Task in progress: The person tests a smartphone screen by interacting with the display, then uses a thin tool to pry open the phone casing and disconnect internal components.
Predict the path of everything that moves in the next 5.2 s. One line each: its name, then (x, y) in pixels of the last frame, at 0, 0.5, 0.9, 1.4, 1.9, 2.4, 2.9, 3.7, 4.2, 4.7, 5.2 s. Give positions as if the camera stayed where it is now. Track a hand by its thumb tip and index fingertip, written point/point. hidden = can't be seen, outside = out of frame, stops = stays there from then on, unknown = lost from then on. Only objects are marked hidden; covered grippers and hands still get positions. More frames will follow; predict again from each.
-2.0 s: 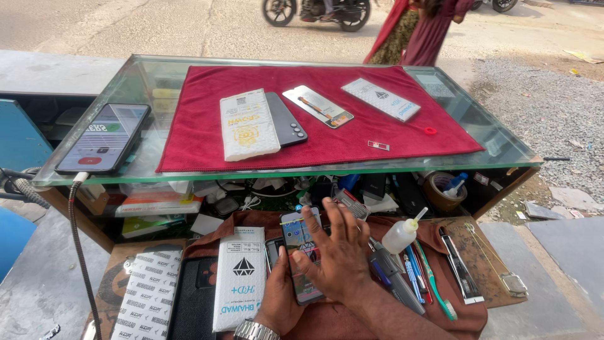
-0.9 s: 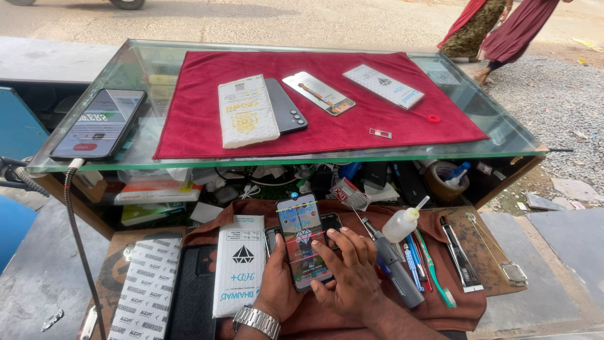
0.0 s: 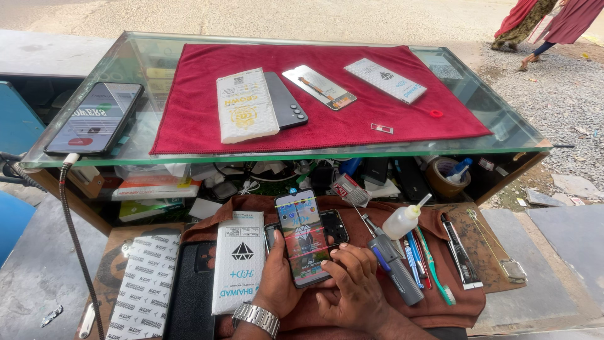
smartphone with printed screen film and rubber bands: (303, 238) (307, 237) (310, 240) (318, 243) stops
left hand: (273, 232)/(316, 230) (277, 231)/(320, 231) (282, 232)/(322, 236) (308, 256)/(322, 242) (302, 256)/(318, 240) (302, 254)/(318, 242) (303, 249)/(316, 240) (308, 255)/(321, 243) (305, 256)/(319, 243) stops
right hand: (317, 294)/(325, 263) (317, 286)/(326, 259) (318, 289)/(327, 258) (314, 293)/(320, 251) (322, 288)/(336, 251) (322, 289)/(332, 253) (322, 288)/(332, 253) (319, 290)/(325, 251) (323, 289)/(333, 253) stops

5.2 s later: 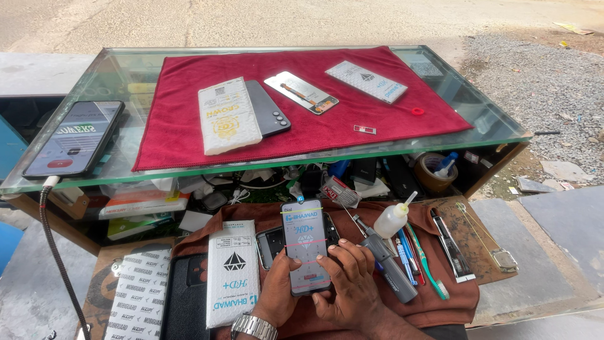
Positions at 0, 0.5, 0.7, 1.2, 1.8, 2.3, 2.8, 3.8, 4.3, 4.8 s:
right hand: (314, 293)/(321, 257) (312, 293)/(320, 257) (313, 294)/(319, 257) (314, 291)/(323, 255) (309, 299)/(310, 264) (311, 300)/(315, 268) (314, 295)/(324, 275) (313, 299)/(321, 278) (311, 301)/(318, 264) (313, 297)/(320, 255)

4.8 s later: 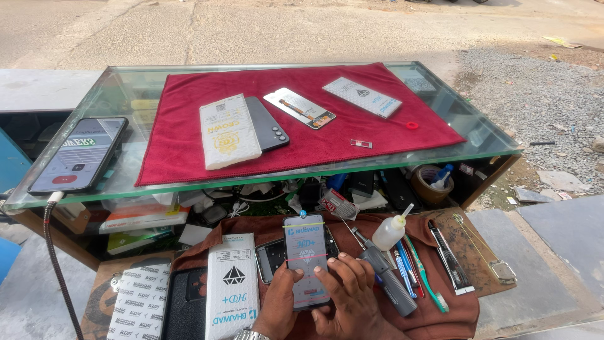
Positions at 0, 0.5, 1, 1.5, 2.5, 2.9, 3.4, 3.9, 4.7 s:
left hand: (297, 271)/(309, 259) (295, 277)/(310, 257) (295, 285)/(309, 258) (291, 280)/(310, 254) (292, 266)/(311, 255) (299, 272)/(310, 259) (294, 276)/(308, 257) (293, 285)/(308, 256) (290, 279)/(310, 251)
right hand: (312, 309)/(318, 267) (310, 313)/(313, 276) (311, 317)/(314, 282) (313, 314)/(320, 290) (313, 314)/(320, 289) (310, 313)/(313, 267) (312, 309)/(318, 269) (314, 308)/(320, 273) (314, 313)/(321, 285)

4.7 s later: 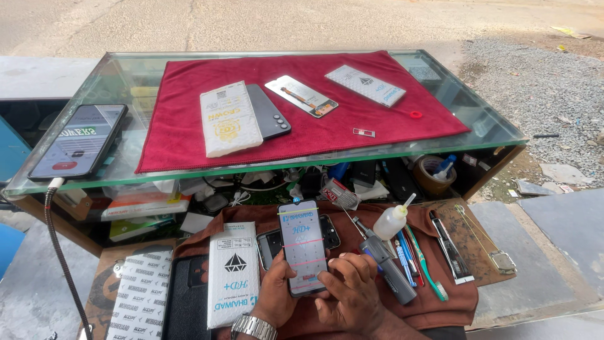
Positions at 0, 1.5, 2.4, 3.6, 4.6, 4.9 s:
left hand: (292, 268)/(311, 242) (288, 260)/(309, 242) (286, 258)/(312, 241) (282, 254)/(310, 244) (278, 247)/(310, 242) (276, 250)/(306, 240)
right hand: (315, 302)/(322, 275) (313, 301)/(318, 283) (308, 319)/(310, 289) (329, 278)/(335, 263) (316, 256)/(323, 212) (316, 254)/(326, 210)

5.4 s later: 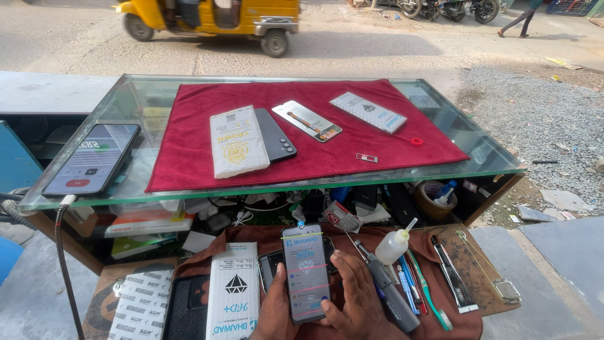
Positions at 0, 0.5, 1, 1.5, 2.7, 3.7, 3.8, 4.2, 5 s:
left hand: (279, 266)/(304, 263) (282, 275)/(309, 268) (282, 276)/(310, 272) (280, 275)/(307, 268) (283, 269)/(311, 264) (291, 287)/(309, 264) (294, 289)/(310, 264) (298, 290)/(312, 265) (300, 293)/(313, 266)
right hand: (325, 301)/(337, 257) (326, 302)/(338, 258) (325, 301)/(337, 256) (299, 286)/(308, 237) (314, 317)/(325, 273) (316, 312)/(308, 290) (315, 314)/(313, 291) (314, 318)/(313, 292) (316, 319)/(320, 289)

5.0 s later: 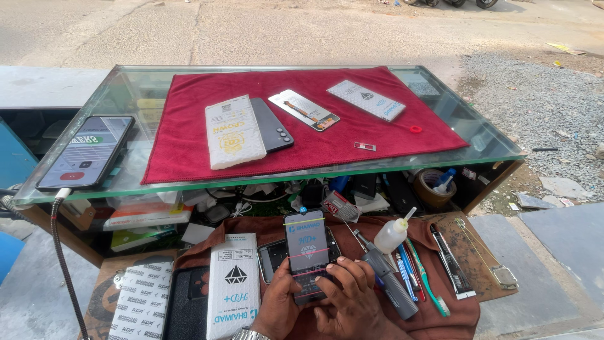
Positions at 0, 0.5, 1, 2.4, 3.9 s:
right hand: (314, 308)/(318, 278) (318, 308)/(320, 275) (323, 306)/(327, 276) (323, 307)/(331, 277) (311, 316)/(313, 280)

